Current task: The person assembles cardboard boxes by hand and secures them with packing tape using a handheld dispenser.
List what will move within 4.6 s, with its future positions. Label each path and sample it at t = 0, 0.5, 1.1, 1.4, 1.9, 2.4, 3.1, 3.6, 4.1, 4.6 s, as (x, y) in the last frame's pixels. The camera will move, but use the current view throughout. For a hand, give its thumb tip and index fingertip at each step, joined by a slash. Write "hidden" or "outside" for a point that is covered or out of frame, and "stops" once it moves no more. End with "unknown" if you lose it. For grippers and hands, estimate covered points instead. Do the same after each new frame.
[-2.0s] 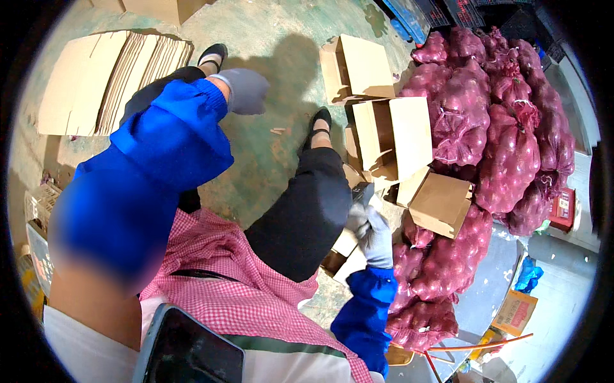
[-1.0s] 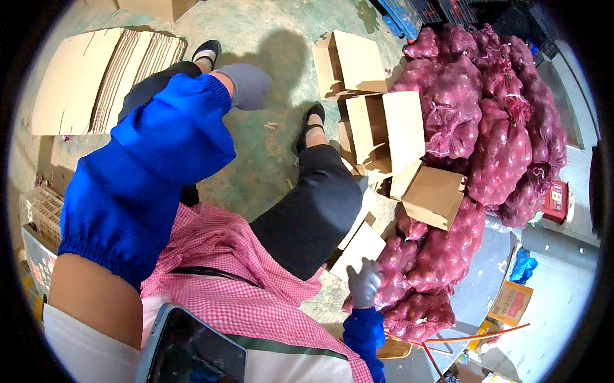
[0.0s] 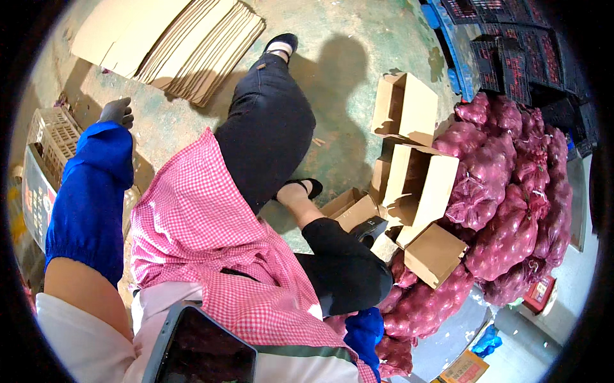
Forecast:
brown cardboard box: (129, 31) (126, 24) outside (303, 30) (378, 168) (361, 133) (349, 151) (347, 176) (360, 190) (353, 185)
left hand: (125, 96)/(124, 101) (125, 73)/(128, 73) (117, 8)/(125, 5) (204, 55)/(216, 71) (293, 176)/(280, 156) (364, 162)/(343, 130) (345, 146)/(342, 124) (334, 140)/(351, 132) (349, 144)/(359, 141) (311, 176)/(306, 144)
right hand: (320, 236)/(318, 234) (312, 215)/(309, 216) (398, 246)/(396, 244) (430, 232)/(416, 222) (416, 221)/(417, 203) (323, 190)/(330, 182) (367, 151)/(381, 144) (393, 201)/(413, 195) (380, 204)/(380, 204) (368, 199)/(370, 204)

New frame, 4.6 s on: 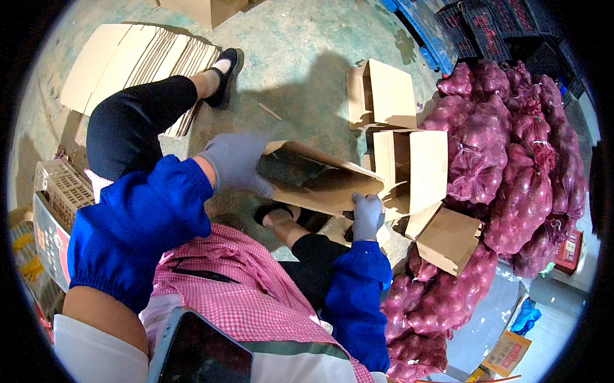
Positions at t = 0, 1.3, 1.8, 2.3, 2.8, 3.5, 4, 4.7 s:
brown cardboard box: (317, 179) (315, 157) (310, 153) (301, 158) (308, 159) (305, 160) (304, 159) (302, 155)
left hand: (268, 178)/(261, 149) (292, 200)/(269, 165) (304, 171)/(308, 160) (293, 181)/(302, 169) (280, 153)/(271, 112) (290, 137)/(280, 108) (287, 134)/(280, 110) (277, 120)/(274, 101)
right hand: (353, 196)/(357, 200) (324, 191)/(342, 193) (341, 187)/(347, 186) (333, 168)/(344, 150) (342, 172)/(354, 162) (336, 176)/(354, 164) (337, 176)/(361, 168) (351, 175)/(358, 168)

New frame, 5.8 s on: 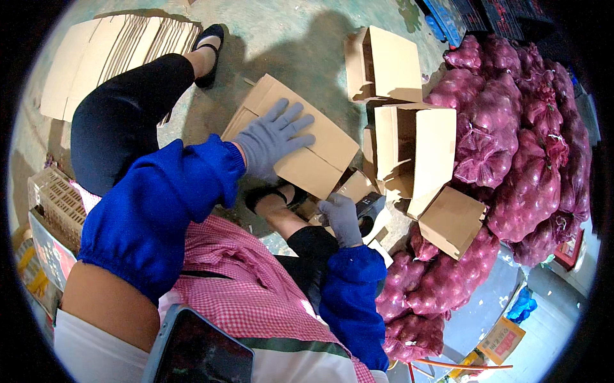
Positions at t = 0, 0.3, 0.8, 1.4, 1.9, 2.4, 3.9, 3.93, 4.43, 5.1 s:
brown cardboard box: (293, 136) (291, 136) (291, 138) (298, 142) (301, 145) (300, 147) (284, 152) (284, 152) (282, 148) (289, 147)
black handheld tape dispenser: (368, 211) (368, 211) (368, 211) (368, 211) (368, 211) (368, 211) (312, 137) (308, 137) (299, 135) (304, 142)
left hand: (277, 172)/(311, 136) (277, 173)/(309, 135) (277, 176)/(308, 133) (276, 169)/(313, 126) (296, 152)/(305, 125) (287, 164)/(298, 131) (289, 166)/(283, 113) (288, 166)/(283, 113) (290, 157)/(285, 112) (286, 88)/(280, 90)
right hand: (322, 203)/(323, 203) (356, 196)/(362, 192) (317, 164)/(347, 141) (253, 187)/(263, 177) (312, 163)/(300, 168) (307, 164)/(306, 172) (348, 145)/(337, 147) (345, 145)/(335, 149) (339, 147)/(332, 160) (341, 158)/(337, 172)

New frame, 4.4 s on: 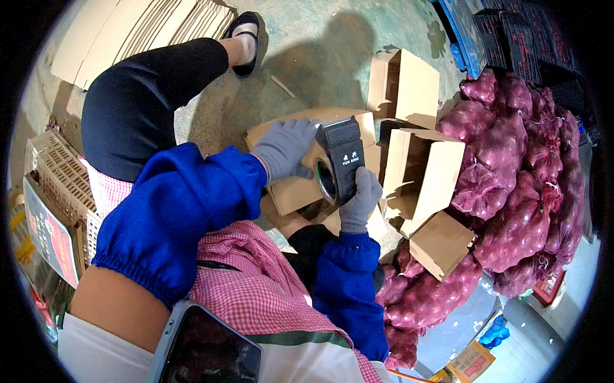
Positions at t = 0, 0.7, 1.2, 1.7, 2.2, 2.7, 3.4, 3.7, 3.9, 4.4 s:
brown cardboard box: (309, 161) (316, 161) (316, 161) (316, 161) (316, 161) (316, 161) (317, 165) (316, 162) (320, 164) (329, 167)
black handheld tape dispenser: (340, 160) (338, 166) (342, 165) (347, 159) (342, 156) (337, 151) (343, 156) (342, 157) (343, 164) (348, 226)
left hand: (312, 168)/(314, 124) (322, 102)/(313, 102) (339, 129)/(320, 141) (317, 109)/(306, 112) (311, 138)/(300, 133) (308, 137)/(308, 138) (299, 183)/(309, 150) (303, 191)/(315, 143) unknown
right hand: (361, 169)/(353, 180) (361, 179)/(354, 191) (361, 177)/(356, 193) (362, 175)/(357, 187) (358, 172)/(352, 182) (358, 160)/(350, 171) (366, 147)/(352, 154) (360, 148)/(348, 155) (358, 153)/(346, 160) (360, 219)/(347, 219)

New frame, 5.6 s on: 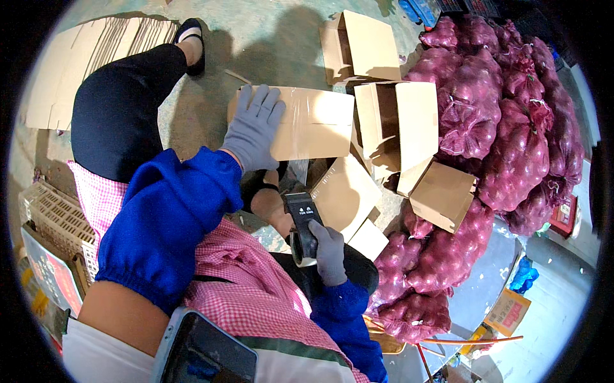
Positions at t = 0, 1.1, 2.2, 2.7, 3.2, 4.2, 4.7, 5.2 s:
brown cardboard box: (293, 123) (288, 116) (277, 125) (286, 129) (262, 115) (262, 115) (271, 114) (272, 123)
black handheld tape dispenser: (303, 227) (308, 197) (339, 173) (352, 179) (329, 179) (319, 143) stops
left hand: (274, 160)/(278, 103) (259, 130)/(277, 100) (261, 135)/(273, 102) (251, 103)/(254, 76) (305, 145)/(313, 134) (217, 73)/(214, 74) (242, 94)/(237, 101) (224, 92)/(217, 93)
right hand: (314, 224)/(306, 232) (325, 182)/(312, 178) (351, 175)/(338, 178) (387, 190)/(369, 175) (367, 186)/(347, 170) (337, 145)/(338, 154) (334, 143)/(336, 153) (333, 143)/(332, 153)

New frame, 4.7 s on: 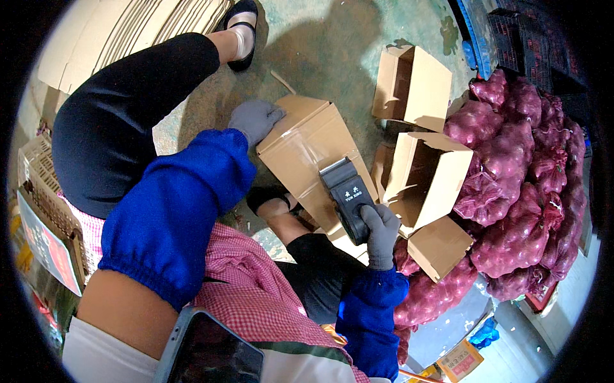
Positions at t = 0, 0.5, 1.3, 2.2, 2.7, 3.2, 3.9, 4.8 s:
brown cardboard box: (312, 161) (310, 165) (327, 176) (332, 168) (329, 162) (316, 121) (336, 141) (402, 279)
black handheld tape dispenser: (348, 199) (346, 200) (375, 262) (352, 224) (367, 231) (376, 204) (362, 236) (370, 318)
left hand: (283, 114)/(274, 118) (263, 105)/(254, 101) (303, 203)/(331, 152) (315, 196)/(339, 147) (313, 177)/(337, 142) (280, 119)/(281, 60) (302, 105)/(297, 93) outside
right hand: (365, 208)/(364, 216) (364, 208)/(359, 214) (383, 270)/(383, 273) (355, 214)/(360, 215) (373, 230)/(367, 239) (374, 221)/(368, 216) (367, 240)/(353, 238) (379, 330)/(382, 318)

